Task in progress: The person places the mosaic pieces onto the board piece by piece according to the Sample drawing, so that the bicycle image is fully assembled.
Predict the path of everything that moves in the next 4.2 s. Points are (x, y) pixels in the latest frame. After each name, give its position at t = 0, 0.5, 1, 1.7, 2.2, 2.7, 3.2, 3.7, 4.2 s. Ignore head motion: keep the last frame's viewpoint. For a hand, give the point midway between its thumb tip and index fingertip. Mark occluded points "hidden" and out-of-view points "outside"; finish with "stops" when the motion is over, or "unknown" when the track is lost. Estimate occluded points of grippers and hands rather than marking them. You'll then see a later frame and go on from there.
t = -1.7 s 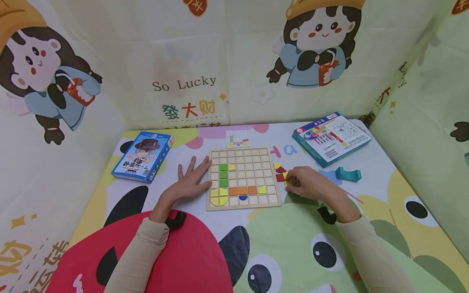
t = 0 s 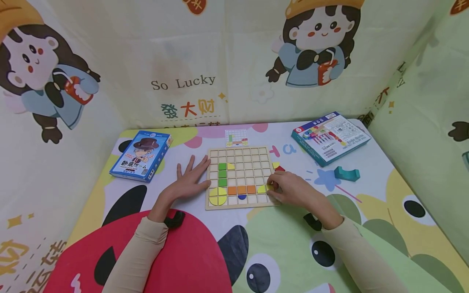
right hand: (268, 193) (268, 194) (268, 194) (275, 186) (284, 179) (284, 179) (285, 181) stops

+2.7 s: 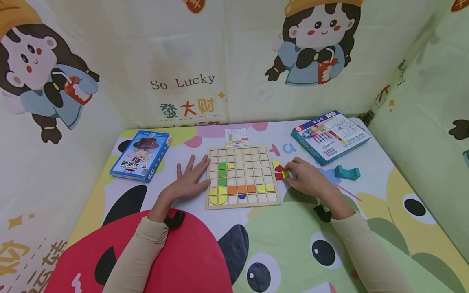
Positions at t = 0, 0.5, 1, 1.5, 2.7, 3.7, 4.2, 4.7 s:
yellow quarter-circle mosaic piece: (286, 174) (286, 175) (289, 178) (290, 176) (289, 179) (289, 179) (288, 180) (280, 186)
right hand: (284, 178) (285, 180) (286, 182) (288, 181) (288, 184) (287, 184) (285, 184) (278, 193)

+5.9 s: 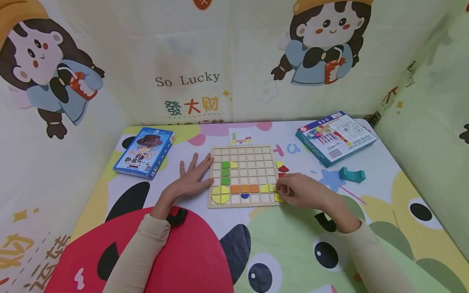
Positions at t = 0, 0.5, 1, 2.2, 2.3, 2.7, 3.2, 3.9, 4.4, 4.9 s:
right hand: (279, 199) (279, 204) (278, 205) (275, 202) (274, 202) (277, 198) (283, 173) (279, 166) (280, 164) (283, 161)

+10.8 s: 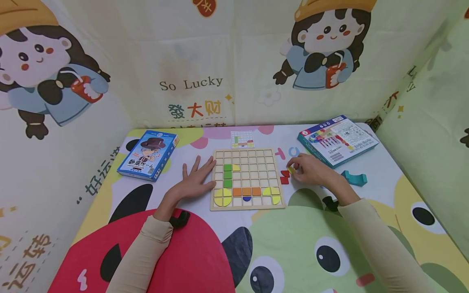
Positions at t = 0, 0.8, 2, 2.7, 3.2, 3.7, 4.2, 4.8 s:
yellow quarter-circle mosaic piece: (292, 169) (292, 170) (290, 172) (275, 188) (269, 197) stops
right hand: (291, 172) (291, 173) (288, 176) (273, 194) (266, 205) stops

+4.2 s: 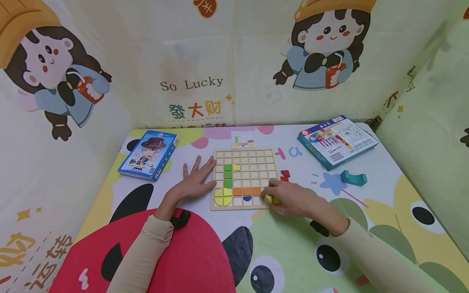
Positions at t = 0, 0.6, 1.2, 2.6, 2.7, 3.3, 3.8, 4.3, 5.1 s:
right hand: (265, 207) (266, 206) (273, 198) (287, 183) (288, 184) (289, 185) (290, 184) (290, 184) (286, 183)

